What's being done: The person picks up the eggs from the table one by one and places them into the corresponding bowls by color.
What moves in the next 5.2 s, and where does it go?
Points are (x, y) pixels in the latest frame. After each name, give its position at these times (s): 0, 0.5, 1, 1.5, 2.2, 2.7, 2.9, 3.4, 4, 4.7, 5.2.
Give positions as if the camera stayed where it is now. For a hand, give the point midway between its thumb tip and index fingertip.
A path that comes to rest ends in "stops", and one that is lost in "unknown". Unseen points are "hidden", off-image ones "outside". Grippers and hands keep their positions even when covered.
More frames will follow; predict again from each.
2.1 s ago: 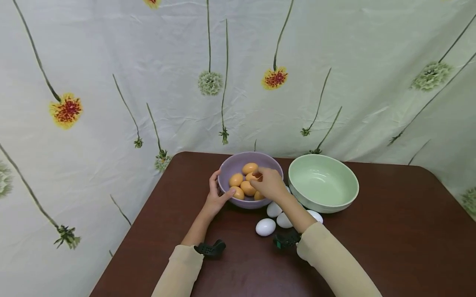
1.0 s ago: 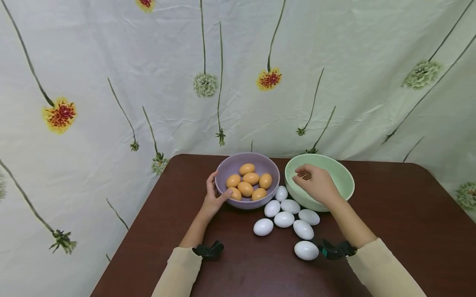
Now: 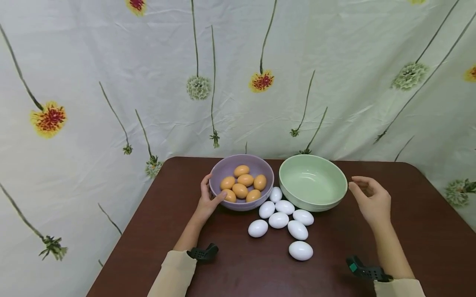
white egg: (257, 229) (257, 229) (257, 229) (257, 229) (257, 229) (257, 229) (257, 229) (257, 229) (258, 227) (261, 222) (272, 211)
left hand: (209, 183) (209, 183) (209, 183) (209, 183) (208, 205) (222, 217) (229, 219) (244, 222) (252, 225) (255, 222) (267, 211)

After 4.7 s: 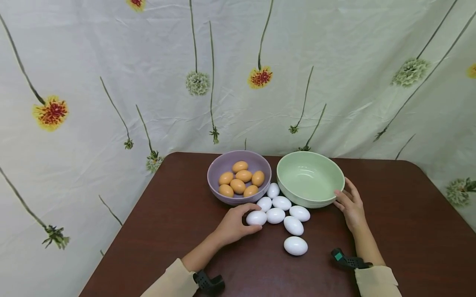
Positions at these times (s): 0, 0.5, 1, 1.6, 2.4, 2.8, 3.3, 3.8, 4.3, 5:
white egg: (257, 218) (268, 207) (282, 191) (294, 184) (306, 179) (308, 178) (309, 184) (310, 187) (297, 184) (297, 184)
left hand: (252, 217) (264, 207) (276, 190) (288, 183) (302, 178) (302, 178) (302, 184) (303, 189) (307, 182) (308, 196)

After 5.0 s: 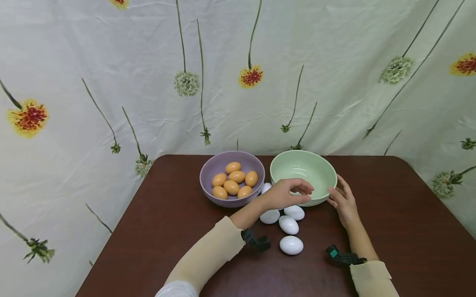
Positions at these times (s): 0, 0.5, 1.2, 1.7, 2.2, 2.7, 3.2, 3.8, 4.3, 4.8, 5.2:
white egg: (292, 245) (292, 245) (291, 247) (289, 253) (289, 254) (288, 233) (289, 208) (300, 192) (302, 185) stops
left hand: (301, 195) (299, 222) (290, 248) (287, 255) (287, 257) (287, 235) (287, 210) (298, 194) (300, 187) (299, 190) (298, 191)

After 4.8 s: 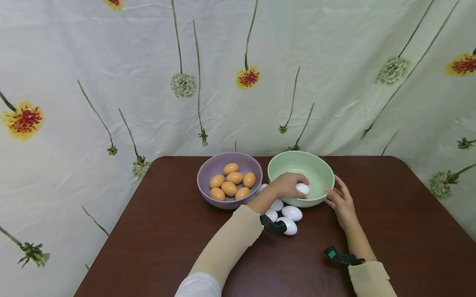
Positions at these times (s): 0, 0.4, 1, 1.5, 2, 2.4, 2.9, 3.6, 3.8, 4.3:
white egg: (289, 226) (289, 226) (289, 226) (289, 226) (289, 226) (289, 226) (289, 226) (288, 230) (290, 235) (288, 240)
left hand: (297, 191) (296, 191) (295, 194) (295, 193) (293, 189) (290, 197) (286, 214) (285, 231) (289, 237) (285, 242)

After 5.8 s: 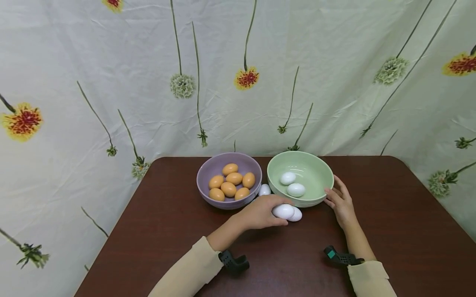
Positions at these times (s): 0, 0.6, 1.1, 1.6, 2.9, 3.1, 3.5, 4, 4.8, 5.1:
white egg: (283, 211) (285, 199) (289, 192) (293, 185) (293, 186) (292, 187) (291, 188) (286, 185) stops
left hand: (281, 214) (282, 201) (286, 194) (289, 187) (285, 188) (284, 189) (284, 188) (284, 183) (275, 199) (273, 207)

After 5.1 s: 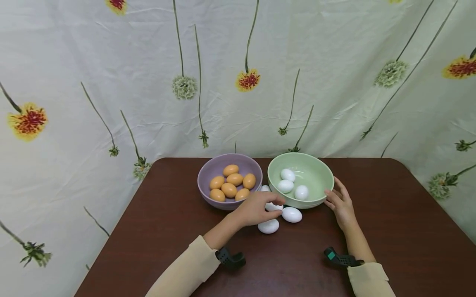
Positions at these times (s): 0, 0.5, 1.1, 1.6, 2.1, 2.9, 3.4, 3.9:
white egg: (269, 225) (269, 225) (271, 232) (269, 232) (270, 223) (271, 199) (279, 183) (287, 178)
left hand: (273, 208) (265, 223) (268, 232) (268, 233) (268, 225) (269, 200) (277, 185) (285, 180)

